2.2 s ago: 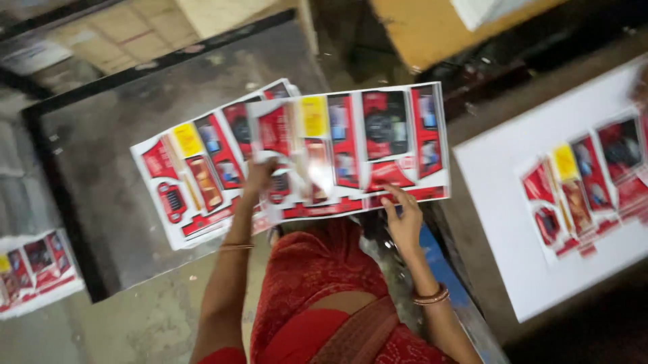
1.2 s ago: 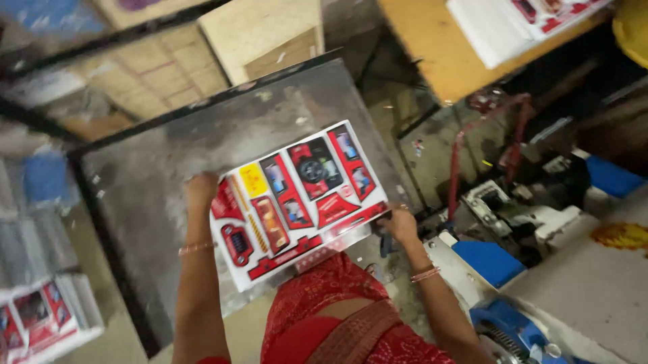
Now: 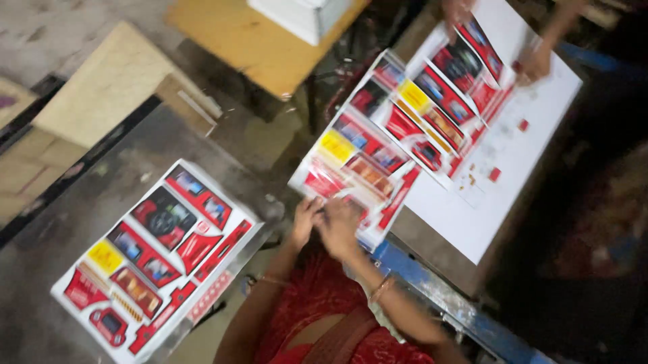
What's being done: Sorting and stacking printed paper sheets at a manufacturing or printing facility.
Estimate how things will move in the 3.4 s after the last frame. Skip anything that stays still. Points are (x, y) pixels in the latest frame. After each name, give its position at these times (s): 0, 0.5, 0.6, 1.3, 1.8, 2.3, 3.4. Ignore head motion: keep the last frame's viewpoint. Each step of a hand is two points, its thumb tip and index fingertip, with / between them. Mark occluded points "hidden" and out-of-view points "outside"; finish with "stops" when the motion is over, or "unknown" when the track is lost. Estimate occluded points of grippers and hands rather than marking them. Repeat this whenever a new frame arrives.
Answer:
red car sticker sheet: (359, 157) (128, 261) (136, 272) (150, 267) (153, 253) (153, 253) hidden
red car sticker sheet: (446, 96) (446, 96) (446, 96) hidden hidden (496, 127) (135, 267)
left hand: (315, 201)/(317, 195) (76, 295)/(74, 291) (73, 307)/(69, 301) (75, 269)/(76, 266) (242, 212)/(238, 200) (319, 213)/(321, 204) (78, 279)/(70, 273)
right hand: (318, 220)/(334, 198) (220, 255)/(217, 242) (215, 272)/(212, 251) (244, 250)/(249, 225) (404, 235)/(402, 234) (440, 160)/(463, 156) (239, 251)/(226, 204)

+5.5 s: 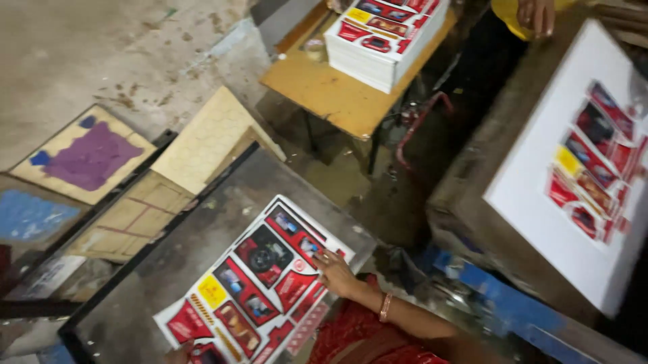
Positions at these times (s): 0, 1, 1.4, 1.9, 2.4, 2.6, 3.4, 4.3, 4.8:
red car sticker sheet: (253, 288) (255, 274) (255, 274) (255, 274) hidden hidden hidden hidden hidden
red car sticker sheet: (595, 162) hidden hidden (468, 186) (267, 288) (259, 284) (248, 286) (268, 295) hidden
red car sticker sheet: hidden hidden hidden (564, 103) (564, 103) hidden hidden (526, 189) (276, 275)
right hand: (319, 277)/(312, 259) (371, 280)/(370, 275) outside (431, 235)/(443, 220) (330, 279)/(324, 265) (325, 286)/(313, 246) (370, 273)/(370, 260) (476, 224)/(491, 214) (353, 257)/(350, 248)

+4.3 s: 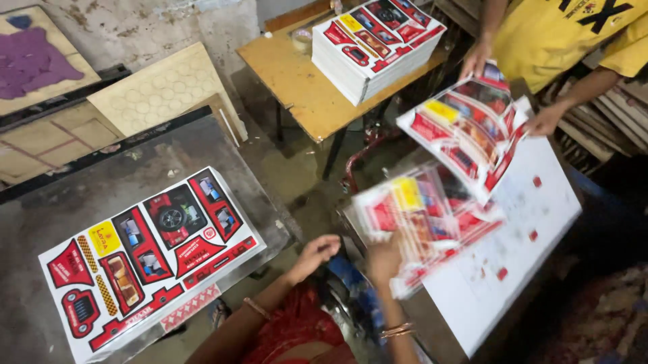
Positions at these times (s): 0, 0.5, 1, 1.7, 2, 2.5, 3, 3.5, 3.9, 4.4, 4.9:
red car sticker sheet: (425, 222) (164, 243) (147, 248) (150, 247) (150, 247) (150, 247) hidden hidden hidden hidden hidden
red car sticker sheet: (468, 126) (468, 126) hidden hidden hidden (411, 211) (179, 244) (174, 242) (178, 246) (156, 247) (156, 247)
red car sticker sheet: (377, 30) (377, 30) (377, 30) (377, 30) (377, 30) (377, 30) (377, 30) hidden hidden hidden (495, 225)
left hand: (332, 248)/(335, 242) (100, 253)/(100, 250) (81, 243)/(78, 232) (189, 216)/(185, 206) (292, 229)/(293, 217) (334, 241)/(336, 235) (113, 250)/(110, 253) (96, 234)/(97, 230) (91, 227)/(90, 227) (265, 224)/(265, 212) (329, 254)/(331, 244)
right hand: (377, 244)/(393, 238) (252, 245)/(254, 236) (245, 263)/(248, 216) (307, 266)/(305, 266) (545, 318)/(532, 314) (356, 247)/(361, 234) (241, 253)/(241, 241) (249, 258)/(252, 215) (254, 246)/(261, 223) (448, 304)/(454, 297) (432, 241)/(452, 247)

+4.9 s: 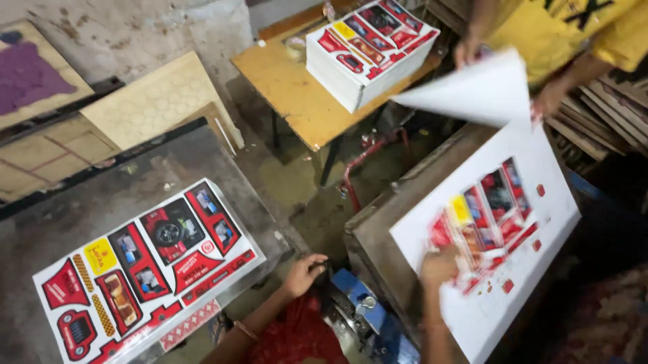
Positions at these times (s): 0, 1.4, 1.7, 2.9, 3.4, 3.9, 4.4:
red car sticker sheet: (484, 224) (149, 271) (148, 270) (115, 290) hidden hidden hidden
red car sticker sheet: (471, 91) hidden hidden (252, 233) (128, 264) (140, 267) (139, 265)
left hand: (322, 265)/(324, 254) (69, 262)/(68, 266) (111, 247)/(108, 247) (184, 252)/(186, 248) (61, 279)/(45, 276) (76, 260)/(77, 254) (255, 233)/(251, 221)
right hand: (424, 244)/(444, 249) (240, 270)/(248, 245) (274, 275)/(272, 265) (282, 263)/(281, 252) (224, 279)/(219, 237) (248, 269)/(255, 241) (436, 276)/(443, 272)

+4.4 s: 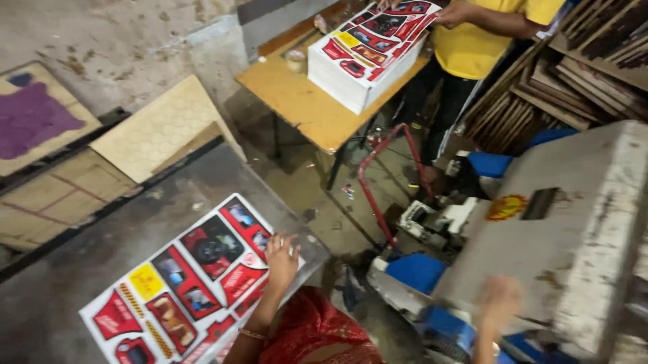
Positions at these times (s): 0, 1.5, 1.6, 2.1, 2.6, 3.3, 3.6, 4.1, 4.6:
red car sticker sheet: hidden (168, 290) (168, 286) (172, 289) (193, 295) (193, 295) hidden hidden hidden
red car sticker sheet: (375, 38) hidden hidden hidden hidden (383, 235) (222, 282) (175, 286) (182, 286)
left hand: (298, 248)/(294, 236) (101, 312)/(80, 307) (110, 294)/(102, 285) (121, 276)/(113, 270) (297, 247)/(294, 236) (321, 245)/(322, 246) (164, 303)/(165, 303) (109, 294)/(95, 286) (119, 273)/(118, 270)
right hand: (480, 278)/(485, 274) (277, 294)/(267, 250) (288, 281)/(282, 243) (297, 281)/(302, 259) (590, 307)/(599, 296) (339, 289)/(348, 265) (302, 280)/(300, 272) (282, 285)/(283, 236) (293, 274)/(299, 253)

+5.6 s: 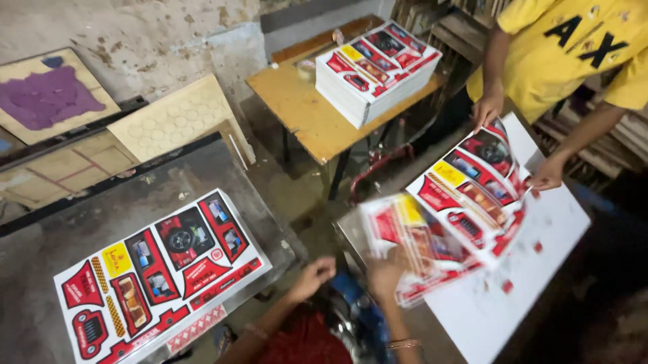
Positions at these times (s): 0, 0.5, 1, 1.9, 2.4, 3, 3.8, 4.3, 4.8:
red car sticker sheet: (420, 248) (195, 251) (150, 260) (155, 261) (155, 261) (155, 261) hidden hidden hidden
red car sticker sheet: (474, 187) (474, 187) hidden hidden (486, 237) (388, 231) (207, 249) (184, 245) (184, 245)
red car sticker sheet: (379, 58) (379, 58) (379, 58) (379, 58) (379, 58) (379, 58) hidden hidden (508, 233)
left hand: (331, 273)/(333, 261) (136, 277)/(136, 278) (97, 269)/(87, 259) (270, 237)/(270, 226) (318, 273)/(320, 264) (240, 232)/(245, 228) (152, 258)/(156, 257) unknown
right hand: (372, 257)/(395, 252) (266, 267)/(265, 259) (257, 278)/(261, 232) (449, 315)/(445, 311) (443, 254)/(457, 253) (311, 231)/(335, 197) (192, 223)/(194, 218) (357, 267)/(362, 276) (483, 255)/(491, 256)

